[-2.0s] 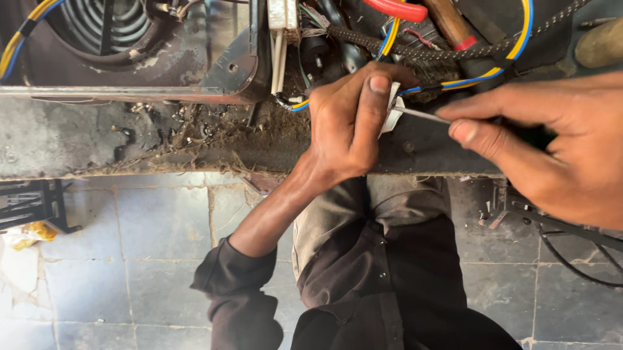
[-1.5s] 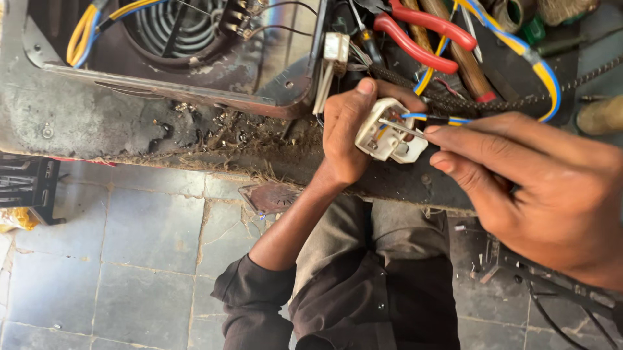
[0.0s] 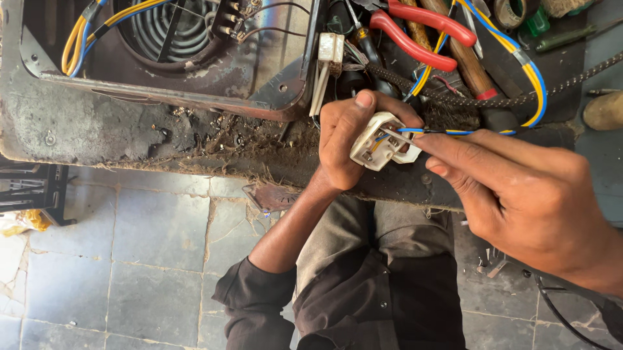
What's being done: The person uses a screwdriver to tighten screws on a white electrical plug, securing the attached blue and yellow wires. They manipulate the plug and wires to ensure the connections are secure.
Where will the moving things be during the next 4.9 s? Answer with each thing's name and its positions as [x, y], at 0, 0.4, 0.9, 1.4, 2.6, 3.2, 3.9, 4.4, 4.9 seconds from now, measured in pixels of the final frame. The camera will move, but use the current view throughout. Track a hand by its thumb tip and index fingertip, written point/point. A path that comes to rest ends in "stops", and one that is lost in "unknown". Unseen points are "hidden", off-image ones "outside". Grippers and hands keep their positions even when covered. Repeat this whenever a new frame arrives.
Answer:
white electrical plug body: [376, 141] [370, 129] [370, 132] [406, 97] [381, 120] [382, 124] [377, 126] [390, 105] [389, 108]
green-handled screwdriver: [404, 139] [432, 171] [447, 167] [527, 99] [426, 179] [427, 163] [420, 149] [466, 118] [457, 130]
blue and yellow wires: [458, 132] [456, 122] [403, 127] [448, 99] [390, 187] [396, 195] [387, 197] [410, 192] [399, 183]
left hand: [360, 96]/[407, 127] [344, 86]/[400, 114] [312, 81]/[400, 81] [385, 151]/[394, 55] [333, 86]/[400, 88] [353, 96]/[404, 96] [343, 88]/[402, 101] [391, 134]/[402, 70] [409, 133]/[405, 74]
right hand: [437, 166]/[430, 141] [450, 194]/[450, 171] [438, 140]/[431, 123] [473, 105]/[462, 105] [386, 170]/[412, 168] [383, 147]/[398, 133] [384, 144]/[389, 134] [419, 118]/[426, 110] [432, 123]/[444, 120]

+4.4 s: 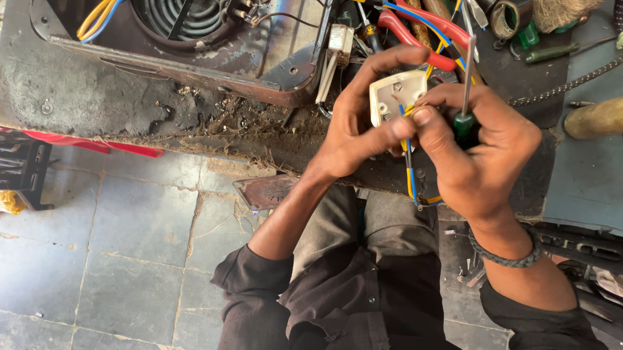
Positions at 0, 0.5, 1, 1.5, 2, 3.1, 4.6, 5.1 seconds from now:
white electrical plug body: [397, 98] [394, 103] [413, 94] [416, 96] [419, 98] [431, 104] [417, 103] [417, 107]
green-handled screwdriver: [465, 112] [456, 123] [481, 106] [482, 112] [468, 164] [528, 102] [501, 133] hidden
blue and yellow wires: [412, 180] [401, 173] [431, 175] [432, 179] [418, 180] [437, 184] [422, 185] [427, 188]
left hand: [398, 124]/[408, 69] [412, 126]/[410, 73] [415, 120]/[416, 93] [431, 127]/[426, 107] [430, 127]/[433, 106] [437, 154]/[430, 65] [414, 146]/[416, 73] [417, 160]/[418, 80]
right hand: [424, 110]/[429, 104] [434, 116]/[445, 114] [452, 103]/[452, 109] [449, 114]/[451, 115] [458, 113]/[466, 109] [482, 110]/[485, 103] [533, 154]/[537, 147] [428, 133]/[439, 121]

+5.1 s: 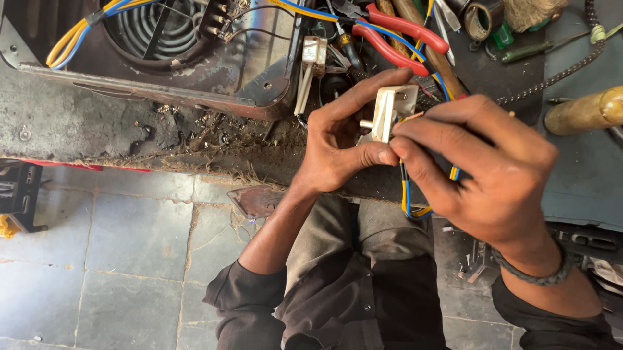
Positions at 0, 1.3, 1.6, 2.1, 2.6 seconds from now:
white electrical plug body: [392, 111] [390, 105] [391, 107] [402, 117] [402, 119]
green-handled screwdriver: hidden [458, 136] [457, 131] [488, 135] [471, 140]
left hand: [394, 165]/[393, 82] [387, 150]/[387, 72] [393, 154]/[388, 81] [395, 163]/[398, 98] [398, 165]/[402, 102]
right hand: [401, 138]/[411, 126] [403, 127]/[403, 104] [400, 130]/[401, 107] [427, 135]/[437, 124] [412, 144]/[421, 134]

